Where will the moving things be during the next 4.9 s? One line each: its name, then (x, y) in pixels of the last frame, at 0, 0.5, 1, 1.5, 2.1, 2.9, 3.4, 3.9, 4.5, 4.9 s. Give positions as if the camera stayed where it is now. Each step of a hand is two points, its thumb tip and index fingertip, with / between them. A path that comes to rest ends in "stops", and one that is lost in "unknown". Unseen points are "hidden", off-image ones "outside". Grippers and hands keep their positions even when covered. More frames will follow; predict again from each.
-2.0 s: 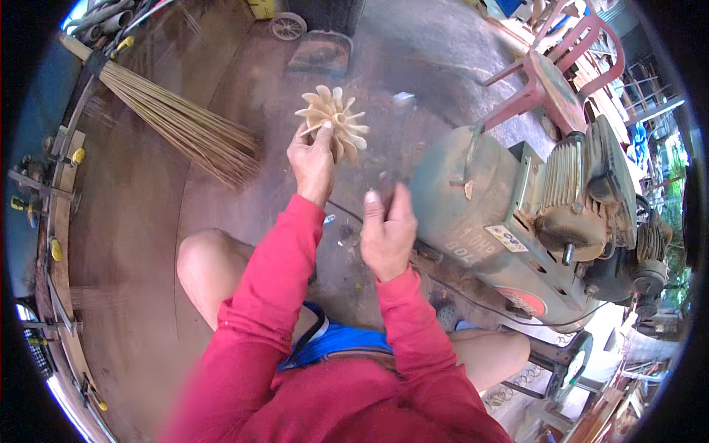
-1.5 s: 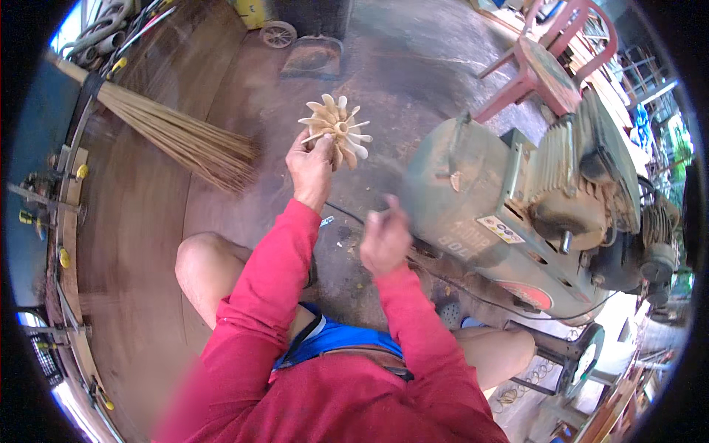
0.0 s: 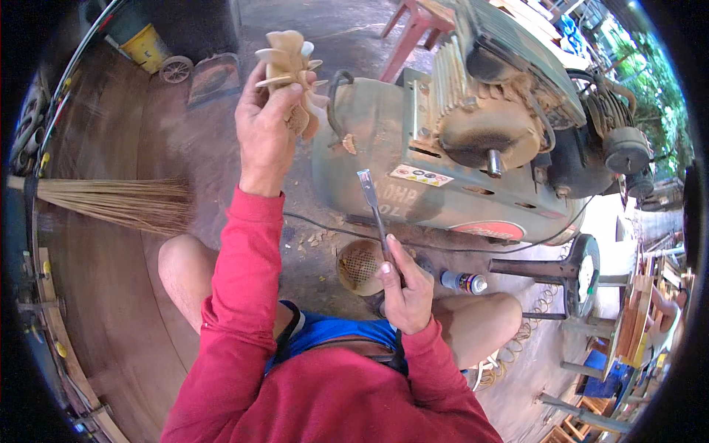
dusty white plastic fan impeller: (295, 82) (339, 76) (341, 88) (345, 85) (350, 83) (353, 83) (358, 81) (362, 84) (360, 79) (338, 84)
metal chisel with dark handle: (380, 227) (392, 199) (378, 190) (379, 187) (378, 186) (381, 190) (384, 185) (389, 187) (385, 176) (368, 170)
left hand: (298, 85)/(291, 58) (349, 68)/(332, 41) (350, 79)/(349, 62) (353, 74)/(352, 53) (357, 71)/(352, 54) (360, 65)/(352, 51) (366, 63)/(355, 51) (369, 64)/(362, 56) (372, 63)/(360, 50) (352, 65)/(348, 56)
right hand: (386, 267)/(389, 238) (392, 232)/(398, 203) (382, 231)/(387, 202) (390, 227)/(389, 192) (390, 225)/(388, 192) (397, 227)/(397, 194) (398, 222)/(396, 190) (405, 228)/(404, 196) (395, 208)/(398, 175) (380, 206)/(382, 170)

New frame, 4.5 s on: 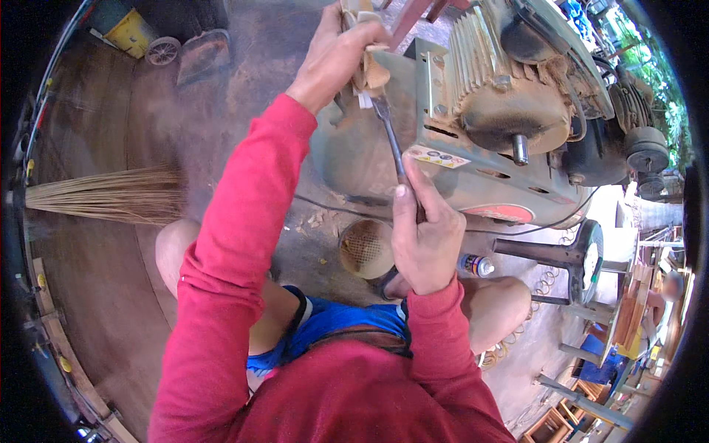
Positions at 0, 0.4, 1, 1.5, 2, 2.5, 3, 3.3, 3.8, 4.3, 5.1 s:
dusty white plastic fan impeller: (367, 49) (341, 55) (320, 56) (319, 58) (326, 60) (321, 61) (323, 59) (325, 57) (320, 57) (322, 59) (317, 55)
metal chisel with dark handle: (398, 158) (378, 152) (344, 125) (361, 154) (347, 138) (338, 131) (341, 132) (339, 162) (341, 151) (350, 143) (385, 160)
left hand: (381, 31)/(366, 18) (357, 33)/(352, 24) (303, 38)/(325, 15) (299, 45)/(321, 15) (311, 52)/(319, 20) (301, 55)/(316, 21) (303, 54)/(314, 20) (315, 57)/(310, 35) (300, 49)/(310, 21) (300, 50)/(322, 20) (297, 44)/(302, 16)
right hand: (408, 195)/(413, 158) (392, 192)/(394, 153) (343, 178)/(353, 136) (365, 209)/(376, 164) (347, 190)/(363, 145) (341, 182)/(348, 142) (345, 197)/(351, 152) (345, 204)/(353, 163) (347, 199)/(351, 161) (357, 187)/(359, 149) (385, 217)/(390, 176)

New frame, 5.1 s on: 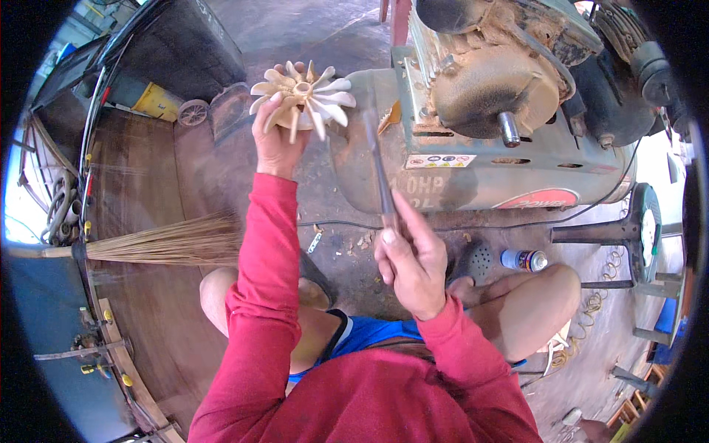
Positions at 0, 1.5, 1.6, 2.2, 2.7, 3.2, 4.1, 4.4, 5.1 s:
dusty white plastic fan impeller: (301, 97) (286, 67) (291, 82) (334, 115) (332, 105) (333, 112) (338, 131) (355, 131) (353, 134)
metal chisel with dark handle: (381, 177) (470, 233) (439, 222) (395, 205) (417, 193) (454, 191) (417, 208) stops
left hand: (277, 95)/(278, 67) (277, 87)/(270, 68) (275, 99)/(279, 76) (313, 125)/(311, 111) (317, 113)/(314, 100) (321, 148)/(329, 128) (315, 125)/(300, 108) (346, 125)/(318, 82) (333, 125)/(312, 99)
right hand: (388, 233)/(393, 191) (460, 285)/(476, 263) (437, 274)/(453, 251) (417, 247)/(414, 217) (432, 231)/(431, 201) (453, 236)/(462, 210) (430, 247)/(428, 222) (431, 240)/(429, 212) (429, 248)/(431, 219)

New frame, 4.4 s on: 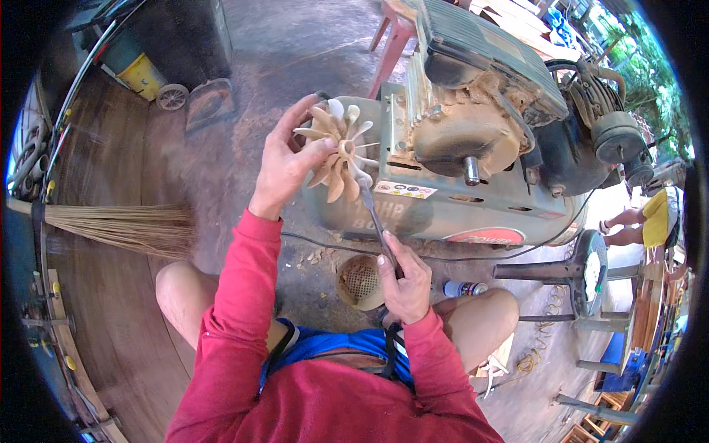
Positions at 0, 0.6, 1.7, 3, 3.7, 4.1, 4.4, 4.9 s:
dusty white plastic fan impeller: (338, 150) (334, 152) (336, 148) (317, 162) (318, 165) (319, 162) (318, 166) (331, 163)
metal chisel with dark handle: (379, 227) (381, 229) (391, 230) (386, 211) (392, 219) (388, 213) (383, 200) (376, 239)
left hand: (333, 142)/(315, 97) (320, 140)/(304, 112) (319, 138)/(306, 110) (301, 136)/(305, 130) (304, 138)/(310, 133) (302, 137)/(308, 131) (306, 141)/(312, 133) (314, 143)/(318, 136)
right hand: (387, 258)/(389, 232) (384, 265)/(390, 239) (392, 262)/(398, 238) (390, 245)/(392, 223) (397, 248)/(398, 227) (394, 247)/(395, 225) (393, 236)/(392, 213) (392, 275)/(388, 249)

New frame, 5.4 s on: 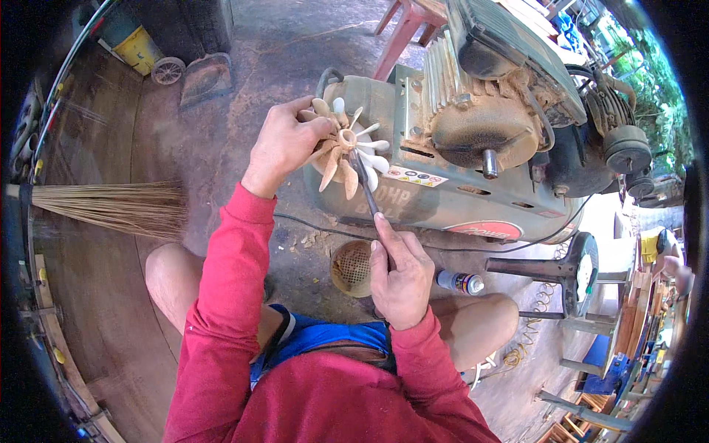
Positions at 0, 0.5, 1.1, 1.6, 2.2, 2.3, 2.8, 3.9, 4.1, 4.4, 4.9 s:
dusty white plastic fan impeller: (345, 144) (345, 142) (336, 122) (266, 112) (332, 125) (323, 122) (341, 136) (338, 130) (347, 132) (339, 123) (382, 111)
metal chisel with dark handle: (371, 205) (373, 201) (385, 218) (377, 241) (363, 231) (358, 232) (362, 219) (363, 230) (363, 215) (384, 221) (410, 207)
left hand: (329, 125)/(328, 115) (331, 125)/(320, 99) (319, 108)/(303, 93) (244, 112)/(261, 85) (297, 120)/(310, 94) (296, 120)/(309, 97) (309, 126)/(321, 105) (306, 122)/(319, 107) (313, 120)/(322, 105) (335, 117)/(304, 81) (422, 99)/(418, 56)
right hand: (380, 247)/(381, 215) (381, 236)/(382, 212) (390, 257)/(391, 229) (385, 276)/(386, 251) (376, 271)/(375, 244) (376, 273)/(374, 246) (375, 258)/(374, 232) (377, 269)/(375, 242) (373, 256)/(373, 231) (391, 260)/(394, 231) (409, 246)/(416, 219)

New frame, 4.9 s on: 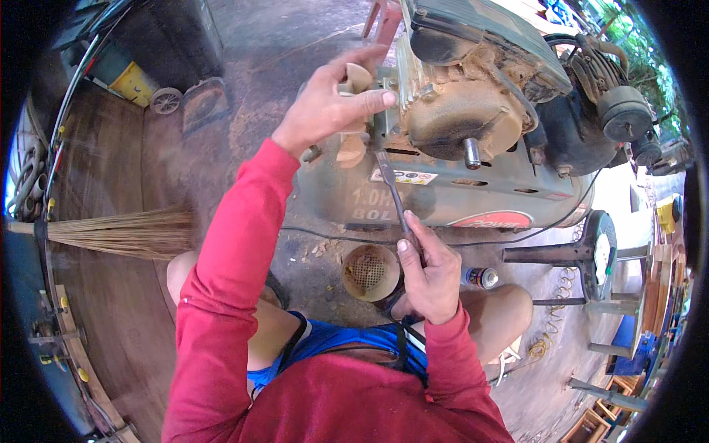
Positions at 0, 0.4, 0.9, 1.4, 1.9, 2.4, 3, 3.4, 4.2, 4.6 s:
dusty white plastic fan impeller: (353, 115) (377, 106) (382, 132) (386, 130) (383, 130) (381, 134) (383, 131) (385, 133) (381, 125) (378, 124)
left hand: (389, 97)/(382, 53) (418, 78)/(400, 60) (421, 60)/(405, 61) (422, 61)/(400, 73) (420, 60)/(392, 78) (420, 61)/(392, 81) (420, 59)/(389, 83) (421, 60)/(389, 82) (420, 58)/(401, 69) (414, 55)/(403, 68)
right hand: (403, 246)/(406, 218) (398, 255)/(401, 224) (398, 260)/(401, 232) (407, 263)/(409, 236) (409, 256)/(409, 226) (414, 259)/(411, 225) (413, 256)/(415, 226) (414, 247)/(413, 216) (400, 255)/(405, 227) (398, 237)/(402, 206)

